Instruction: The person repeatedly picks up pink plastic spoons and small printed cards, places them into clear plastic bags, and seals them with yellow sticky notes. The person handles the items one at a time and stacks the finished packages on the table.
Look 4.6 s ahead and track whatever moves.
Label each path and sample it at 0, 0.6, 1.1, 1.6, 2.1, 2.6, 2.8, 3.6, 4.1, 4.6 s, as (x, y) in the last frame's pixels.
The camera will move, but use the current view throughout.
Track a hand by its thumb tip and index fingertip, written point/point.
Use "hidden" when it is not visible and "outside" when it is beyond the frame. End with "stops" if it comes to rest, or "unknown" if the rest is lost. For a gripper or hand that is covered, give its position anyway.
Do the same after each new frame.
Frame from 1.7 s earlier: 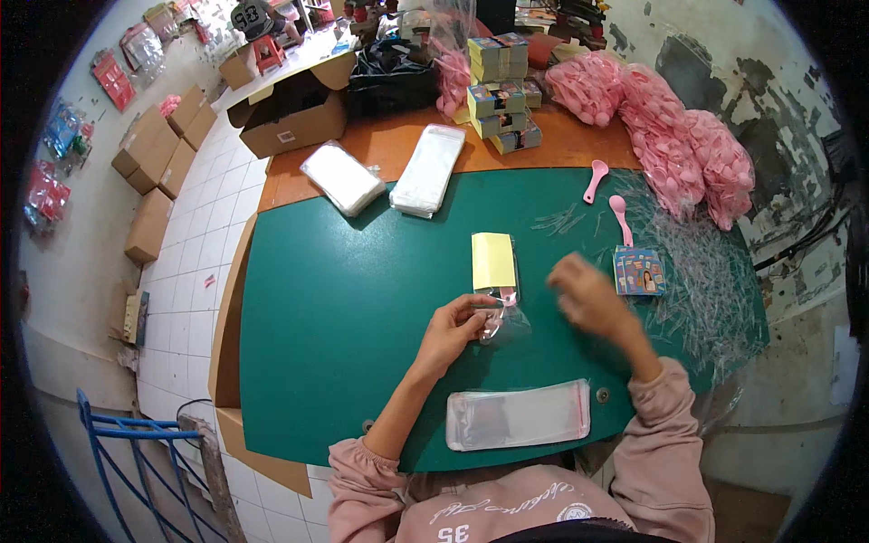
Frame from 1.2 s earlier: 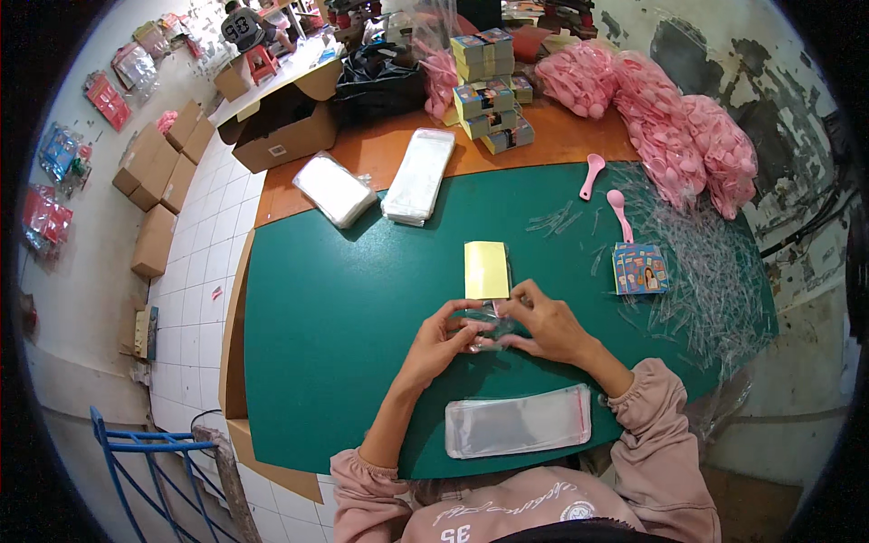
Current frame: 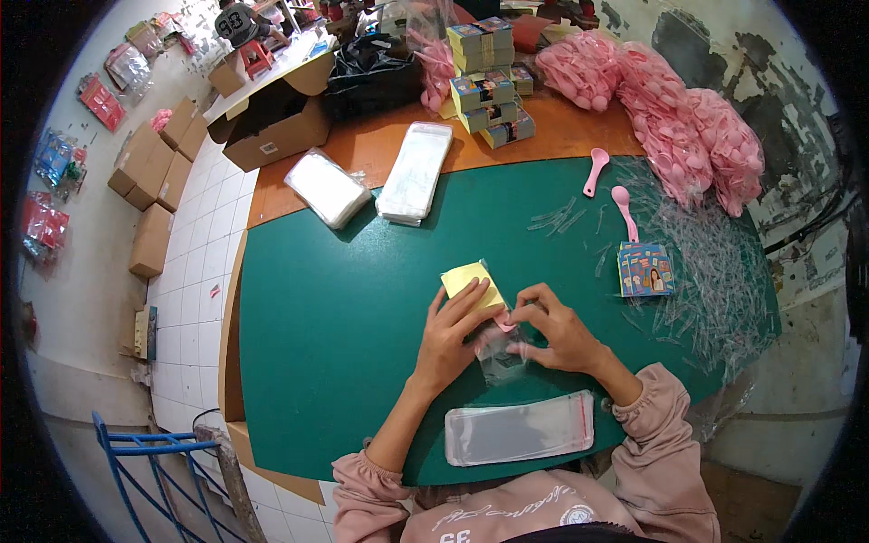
clear packet with yellow-backed card and pink spoon: (478, 299) (473, 291) (474, 289) (473, 289) (473, 291) (300, 303) (220, 329) hidden hidden hidden
pink plastic spoon: (595, 171) (595, 171) (595, 171) (595, 171) (595, 171) (595, 171) (598, 160) (541, 209) (537, 207) (551, 285)
clear plastic bag: hidden hidden hidden hidden hidden hidden hidden (523, 422) (524, 420) (484, 371)
left hand: (489, 332)/(497, 310) (468, 335)/(463, 326) (466, 329)/(464, 322) (460, 330)/(455, 331) (459, 323)/(455, 320) (300, 328)/(286, 307) (233, 329)/(218, 321) (544, 393)/(537, 384) (531, 432)/(533, 425) (488, 354)/(484, 335)
right hand: (513, 343)/(516, 327) (511, 334)/(509, 325) (496, 336)/(498, 315) (500, 320)/(504, 320) (502, 319)/(502, 305) (560, 224)/(563, 214) (583, 178)/(591, 171) (582, 217)/(582, 209) (568, 220)/(567, 209) (584, 249)/(589, 245)

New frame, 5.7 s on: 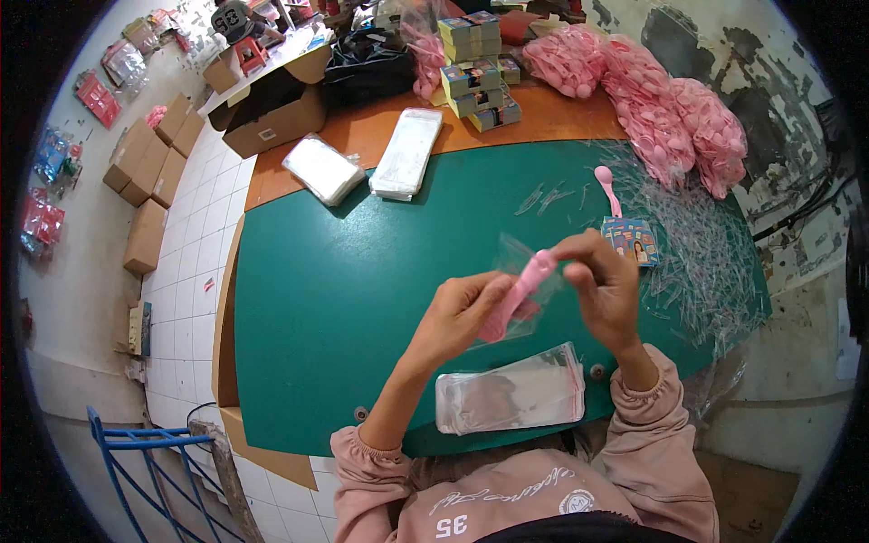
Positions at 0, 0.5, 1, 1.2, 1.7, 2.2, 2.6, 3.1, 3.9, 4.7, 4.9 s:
pink plastic spoon: (516, 295) (467, 319) (480, 325) (473, 329) (503, 346) (494, 315) (496, 280) (499, 245) hidden (490, 279) (496, 278)
clear plastic bag: (506, 296) (474, 299) (499, 301) (499, 315) (521, 331) (501, 310) (489, 247) (485, 235) (485, 251) (479, 270) (483, 270)
printed card with yellow back: (630, 242) (627, 244) (638, 237) (550, 273) (537, 317) (497, 300) (483, 224) (485, 214) (483, 235) (479, 247) (481, 248)
left hand: (511, 285)/(522, 300) (459, 267)/(485, 274) (494, 276)/(511, 280) (497, 284)/(510, 289) (524, 319)/(510, 256) (459, 317)/(460, 270) (447, 283)/(437, 256) (432, 282)/(429, 265) (469, 307)/(464, 272) (460, 298)/(470, 284) (467, 299)/(481, 293)
right hand: (564, 276)/(551, 252) (651, 251)/(662, 240) (664, 234)/(669, 228) (601, 262)/(601, 250) (534, 318)/(540, 301) (529, 300)/(533, 291) (504, 274)/(504, 255) (478, 295)/(477, 280) (480, 311)/(484, 297) (655, 225)/(653, 217) (700, 166)/(694, 148)

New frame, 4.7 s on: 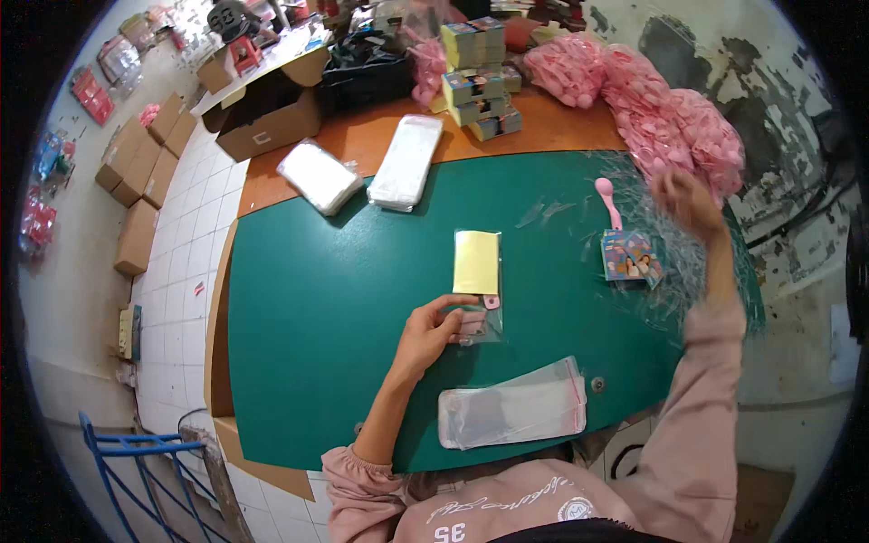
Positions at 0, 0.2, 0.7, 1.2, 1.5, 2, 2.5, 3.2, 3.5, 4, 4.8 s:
pink plastic spoon: (490, 297) (494, 298) (496, 303) (502, 312) (501, 314) (340, 303) hidden hidden hidden hidden hidden
pink plastic spoon: (610, 202) (610, 202) (610, 202) (610, 202) (610, 202) (603, 197) (618, 166) (646, 224) (611, 338) (587, 356) (542, 350)
clear plastic bag: (477, 285) (481, 285) (483, 294) (479, 283) (476, 283) (317, 284) hidden hidden hidden hidden hidden
printed card with yellow back: (477, 262) (478, 263) (476, 270) (477, 278) (475, 279) (313, 277) hidden hidden hidden hidden hidden
clear plastic bag: hidden hidden hidden hidden hidden hidden hidden (515, 409) (517, 402) (511, 389) (503, 381)
left hand: (457, 313)/(467, 299) (464, 314)/(478, 308) (465, 328)/(470, 308) (472, 326)/(464, 324) (466, 316)/(453, 312) (309, 312)/(298, 291) (215, 336)/(210, 331) (525, 382)/(525, 370) (516, 381)/(513, 369) (526, 380)/(519, 346) (517, 365)/(515, 340)
right hand: (652, 239)/(650, 231) (696, 180)/(690, 162) (506, 320)/(507, 309) (507, 306)/(513, 304) (508, 305)/(511, 300) (599, 229)/(610, 221) (630, 193)/(627, 196) (677, 226)/(673, 231) (636, 307)/(637, 308) (606, 335)/(617, 325) (642, 319)/(634, 302)

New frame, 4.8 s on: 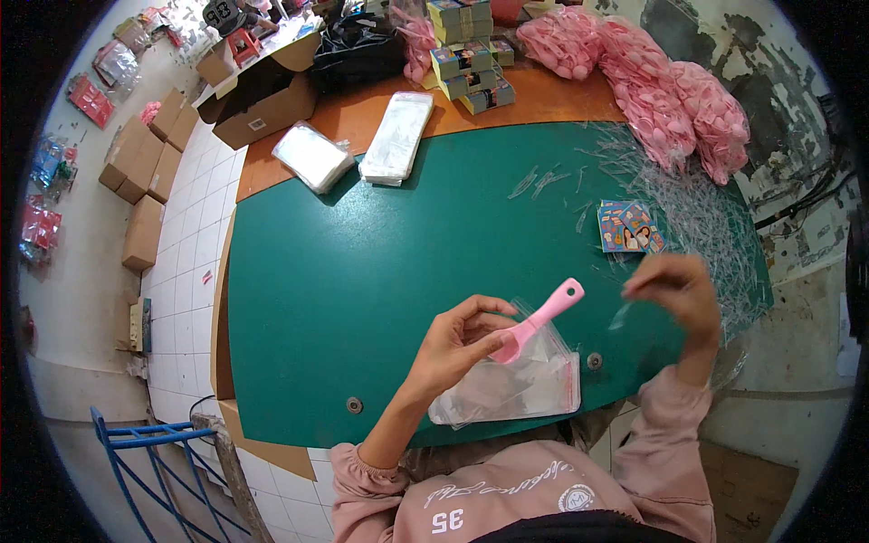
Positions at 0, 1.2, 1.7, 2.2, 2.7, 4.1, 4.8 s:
pink plastic spoon: (536, 320) (454, 314) (466, 299) (470, 319) (491, 338) (464, 232) (466, 245)
clear plastic bag: (497, 353) (469, 282) (483, 270) (488, 315) (512, 322) (457, 225) (458, 227)
printed card with yellow back: (626, 227) (633, 225) (676, 203) (543, 268) (523, 308) (451, 203) (453, 208)
left hand: (512, 336)/(511, 311) (448, 260)/(481, 272) (464, 262)/(487, 270) (485, 287)/(499, 294) (506, 312)/(508, 275) (440, 283)/(427, 256) (436, 279)/(427, 248)
right hand: (646, 292)/(637, 273) (640, 238)/(641, 215) (678, 217)/(679, 198) (566, 259)/(552, 241) (525, 305)/(522, 287) (472, 293)/(468, 277) (457, 289)/(465, 278)

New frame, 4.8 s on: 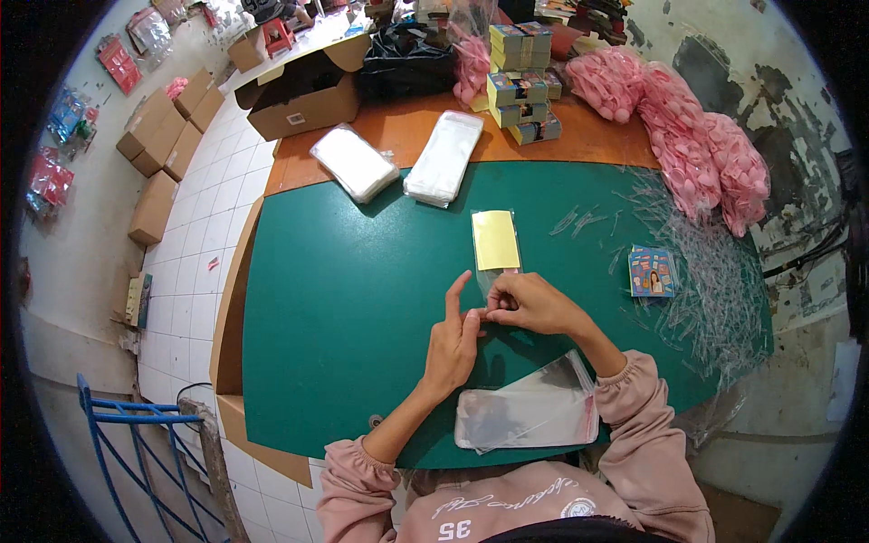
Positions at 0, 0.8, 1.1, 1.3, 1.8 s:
clear plastic bag: (497, 258) (494, 276) (492, 278) (493, 281) (497, 284)
printed card with yellow back: (496, 239) (492, 258) stops
thin clear plastic strip: hidden hidden (499, 331) (610, 284) hidden
left hand: (471, 308)/(463, 275) (479, 319)/(463, 280) (480, 320)/(465, 279) (479, 316)/(471, 280) (475, 318)/(486, 320)
right hand: (489, 319)/(497, 308) (489, 343)/(491, 328) (509, 348)/(516, 338) (626, 265)/(627, 258) (517, 325)/(517, 302)

